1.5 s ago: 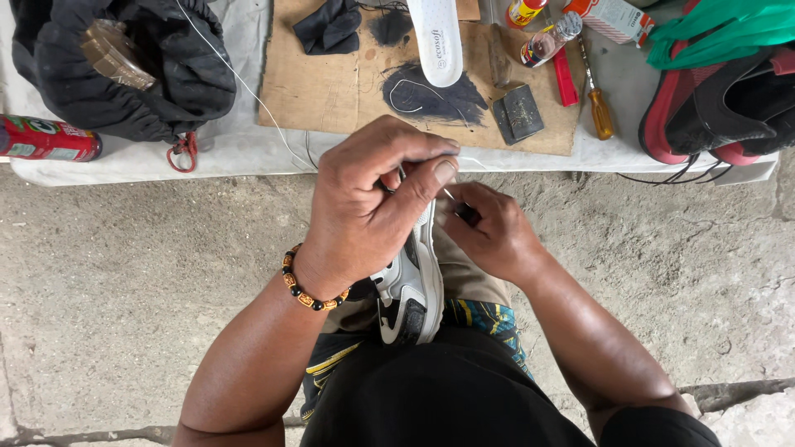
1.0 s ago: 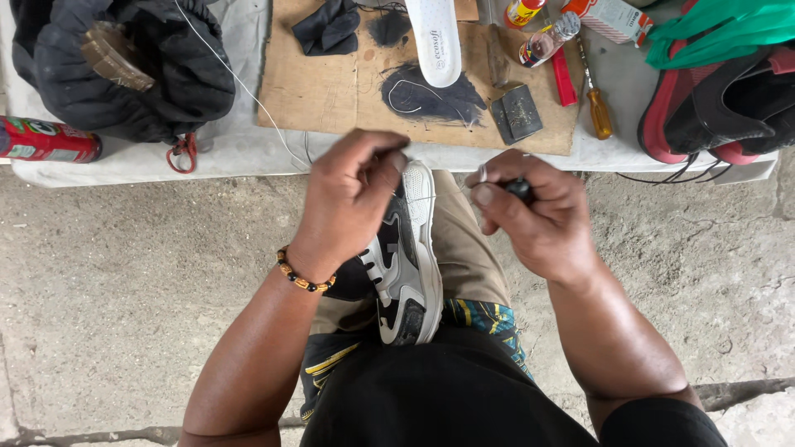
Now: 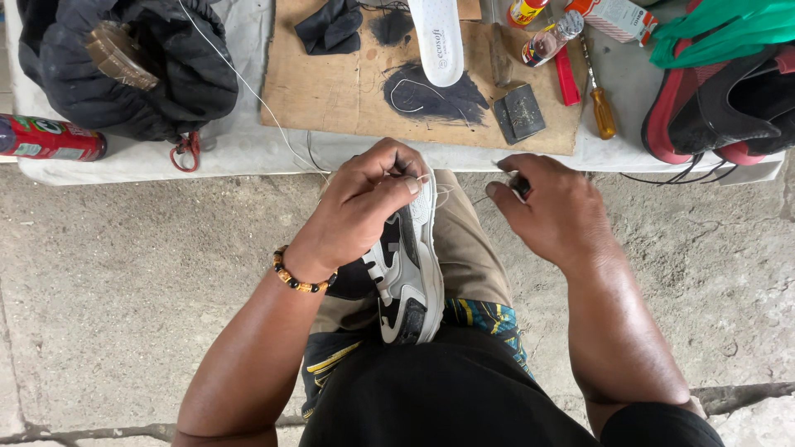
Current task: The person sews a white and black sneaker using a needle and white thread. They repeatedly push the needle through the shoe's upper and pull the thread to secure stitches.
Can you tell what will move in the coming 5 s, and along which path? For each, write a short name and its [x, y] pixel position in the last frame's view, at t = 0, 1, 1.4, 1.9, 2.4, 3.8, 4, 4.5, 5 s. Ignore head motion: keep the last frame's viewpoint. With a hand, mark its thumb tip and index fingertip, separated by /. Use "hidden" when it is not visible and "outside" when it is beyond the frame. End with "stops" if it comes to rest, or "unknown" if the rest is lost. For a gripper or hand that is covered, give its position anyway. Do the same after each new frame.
white and black sneaker: [404, 256] [404, 256] [404, 256] [404, 256] [404, 256] [398, 240] [394, 239] [390, 236] [397, 236]
black-handled sewing awl needle: [518, 184] [478, 184] [581, 215] [511, 192] [473, 201] [442, 209] [440, 209] [495, 185] [440, 216]
white thread: [435, 190] [434, 185] [444, 227] [395, 155] [442, 178] [430, 201] [425, 203] [451, 180] [456, 167]
left hand: [414, 181]/[420, 184] [420, 192]/[425, 174] [455, 209]/[454, 215] [420, 159]/[434, 131] [337, 190]/[339, 178] [360, 209]/[342, 205] [343, 193]/[318, 205] [390, 205]/[363, 191] [404, 226]/[398, 220]
right hand: [503, 178]/[503, 163] [454, 192]/[450, 184] [543, 228]/[543, 227] [483, 200]/[484, 209] [454, 199]/[448, 183] [416, 211]/[445, 209] [414, 214]/[444, 210] [481, 191]/[483, 168] [430, 220]/[423, 202]

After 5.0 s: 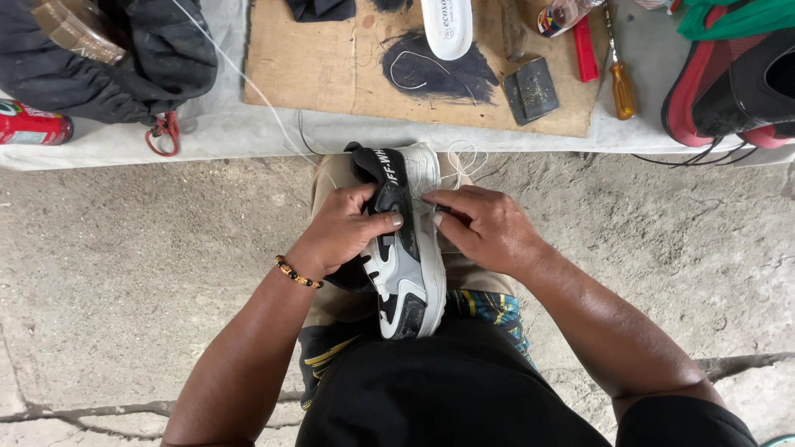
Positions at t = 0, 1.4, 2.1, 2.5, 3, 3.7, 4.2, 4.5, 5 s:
black-handled sewing awl needle: [445, 210] [429, 199] [429, 197] [427, 200] [428, 195] [421, 198] [452, 193] [444, 207] [449, 202]
white thread: [462, 163] [462, 163] [462, 163] [462, 163] [352, 185] [338, 165] [328, 164] [336, 167] [352, 177]
left hand: [406, 219]/[399, 212] [396, 219]/[392, 201] [398, 219]/[390, 206] [402, 210]/[383, 196] [334, 188]/[336, 173] [373, 199]/[386, 187] [385, 205]/[393, 195] [384, 197]/[387, 193] [306, 167]/[306, 165]
right hand: [435, 214]/[427, 194] [429, 204]/[430, 204] [424, 204]/[428, 198] [423, 207]/[426, 198] [429, 206]/[437, 193] [420, 209]/[434, 198] [425, 207]/[468, 191] [428, 212]/[427, 213] [439, 211]/[434, 199]

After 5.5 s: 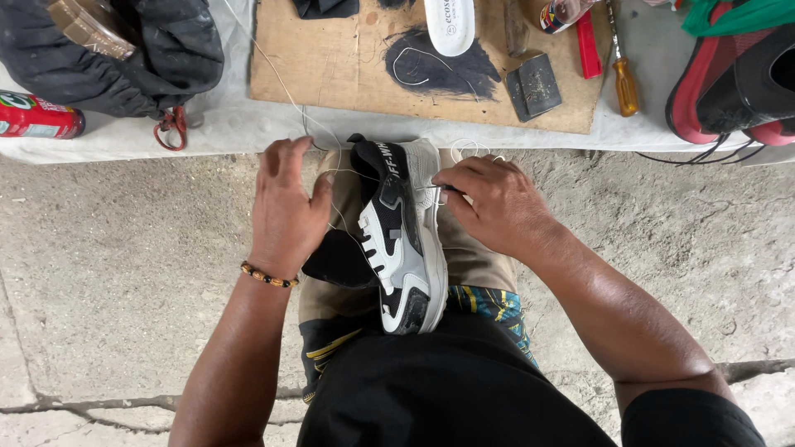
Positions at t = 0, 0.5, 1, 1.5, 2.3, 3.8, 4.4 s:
white thread: [342, 171] [325, 172] stops
left hand: [322, 177]/[307, 140] [406, 206]/[375, 184] [403, 206]/[377, 176] stops
right hand: [445, 191]/[439, 181] [446, 195]/[440, 179] [440, 201]/[434, 185] [441, 199]/[435, 184] [446, 196]/[440, 181] [446, 197]/[441, 182] [451, 208]/[443, 194]

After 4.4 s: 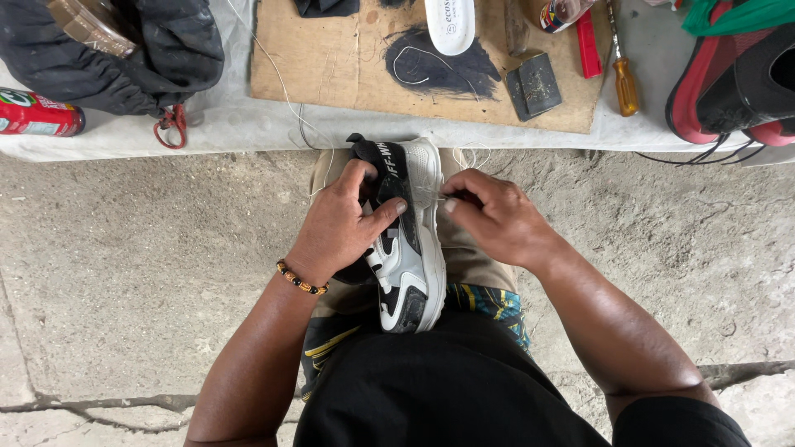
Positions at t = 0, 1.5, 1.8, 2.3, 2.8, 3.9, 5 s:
black-handled sewing awl needle: [452, 196] [728, 147] [468, 192] [478, 185] [503, 178] [448, 188] [447, 207]
white thread: [325, 168] [640, 90] [446, 204] [449, 187] [454, 185] [435, 182] [450, 157]
left hand: [402, 202]/[377, 174] [361, 179]/[368, 180] [377, 194]/[375, 183] [365, 190]/[368, 185] [352, 179]/[339, 202] [347, 175]/[319, 186] [406, 213]/[397, 211]
right hand: [450, 206]/[442, 193] [693, 126]/[759, 45] [451, 194]/[448, 175] [464, 184]/[468, 182] [484, 171]/[485, 139] [432, 172]/[429, 181] [444, 211]/[430, 193]

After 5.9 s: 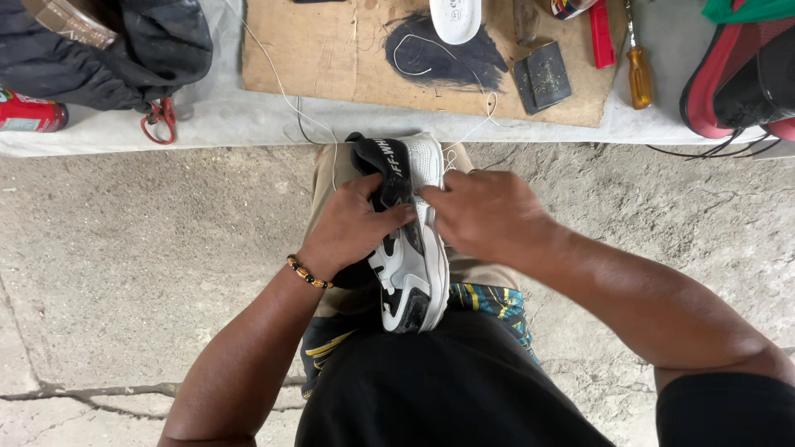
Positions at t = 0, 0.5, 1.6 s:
white thread: [452, 151] [452, 151] [346, 199]
left hand: [403, 206]/[394, 206] [406, 209]/[393, 216] [319, 198]/[325, 199]

